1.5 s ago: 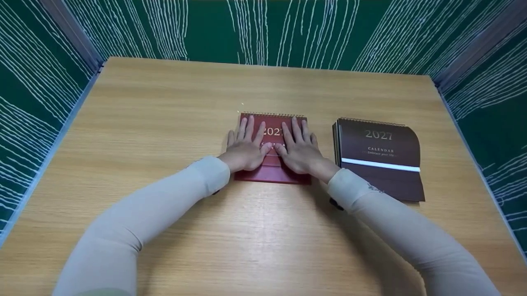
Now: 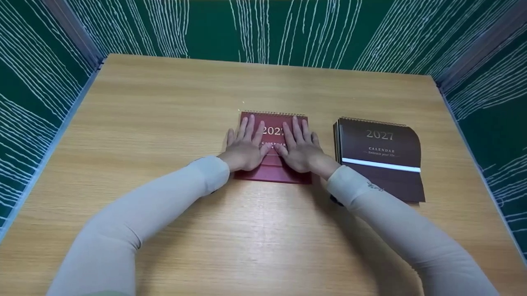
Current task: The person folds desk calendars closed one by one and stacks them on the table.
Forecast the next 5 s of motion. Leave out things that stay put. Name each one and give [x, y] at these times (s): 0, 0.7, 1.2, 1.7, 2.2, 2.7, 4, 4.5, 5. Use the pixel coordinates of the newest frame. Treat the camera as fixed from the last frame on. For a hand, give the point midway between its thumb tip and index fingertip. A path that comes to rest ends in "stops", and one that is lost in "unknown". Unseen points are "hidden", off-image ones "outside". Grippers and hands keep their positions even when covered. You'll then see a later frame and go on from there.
left hand: [278, 131] [275, 132] [267, 132] [260, 129] [252, 120] [249, 127] [255, 132] stops
right hand: [291, 131] [292, 132] [305, 134] [318, 129] [326, 126] [324, 130] [316, 133] stops

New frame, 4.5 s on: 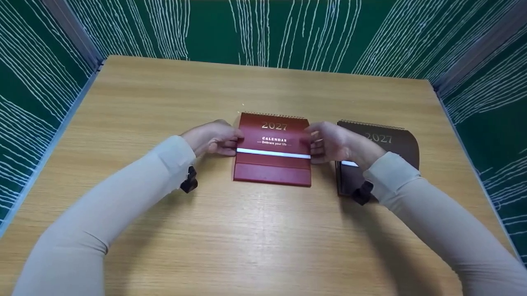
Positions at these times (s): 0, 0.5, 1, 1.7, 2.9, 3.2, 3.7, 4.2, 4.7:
red 2027 desk calendar: [273, 149] [274, 148] [276, 141] [279, 131] [315, 125] [342, 129] [374, 142] [385, 155] [382, 159]
left hand: [254, 135] [254, 135] [257, 128] [257, 108] [290, 101] [313, 106] [344, 121] [356, 137] [355, 140]
right hand: [314, 135] [316, 135] [319, 132] [325, 109] [364, 99] [390, 103] [420, 116] [428, 132] [423, 136]

